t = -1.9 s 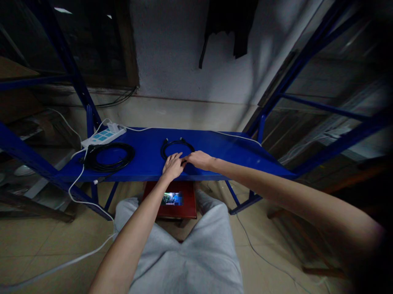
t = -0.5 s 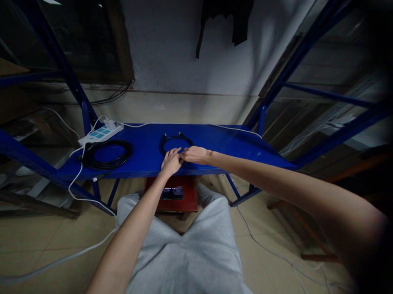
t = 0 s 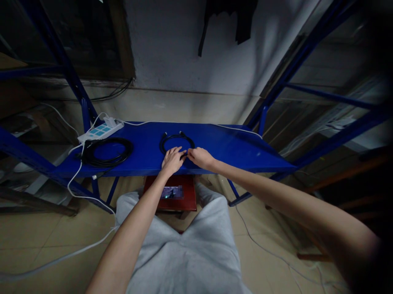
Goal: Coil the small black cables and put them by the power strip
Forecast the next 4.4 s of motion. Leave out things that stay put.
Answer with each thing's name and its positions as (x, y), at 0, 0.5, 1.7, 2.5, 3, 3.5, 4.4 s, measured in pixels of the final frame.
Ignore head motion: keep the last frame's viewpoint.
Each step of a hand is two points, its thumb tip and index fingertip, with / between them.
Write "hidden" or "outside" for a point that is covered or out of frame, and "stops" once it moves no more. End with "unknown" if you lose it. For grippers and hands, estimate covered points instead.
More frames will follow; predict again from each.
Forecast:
right hand: (190, 155)/(189, 155) (187, 154)/(187, 158) (185, 155)/(184, 158) (184, 153)/(186, 157) (189, 150)/(185, 151) (190, 149)/(185, 150) (183, 199)/(179, 191)

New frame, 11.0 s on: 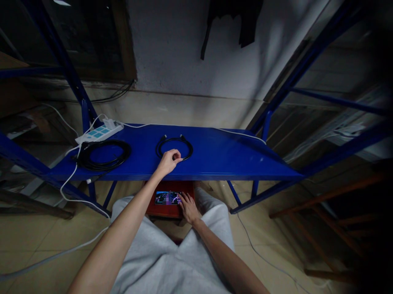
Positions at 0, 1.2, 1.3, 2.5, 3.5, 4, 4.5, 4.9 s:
right hand: (180, 202)/(178, 194) (180, 202)/(178, 194) (180, 202)/(178, 194) (180, 202)/(178, 193) (183, 202)/(179, 196) (187, 202)/(182, 199) (185, 142)/(182, 145) (181, 152)/(179, 154)

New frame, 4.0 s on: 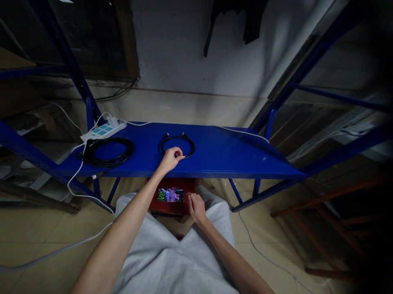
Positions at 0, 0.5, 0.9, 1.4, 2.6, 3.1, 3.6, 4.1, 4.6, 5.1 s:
right hand: (189, 198)/(184, 196) (188, 140)/(184, 142) (183, 150)/(181, 152) (179, 154)/(181, 154) (183, 154)/(182, 154) (186, 155)/(182, 155) (185, 149)/(183, 151) (181, 156)/(179, 154) stops

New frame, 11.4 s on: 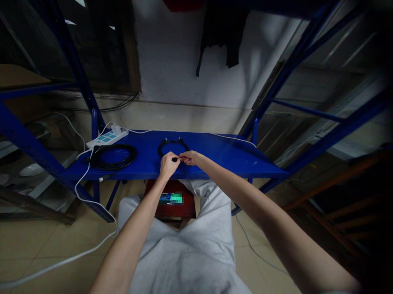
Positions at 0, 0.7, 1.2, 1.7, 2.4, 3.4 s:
right hand: (180, 157)/(182, 156) (177, 157)/(180, 158) (182, 161)/(180, 164) (181, 162)/(184, 164) (182, 160)/(181, 164) (182, 156)/(180, 157)

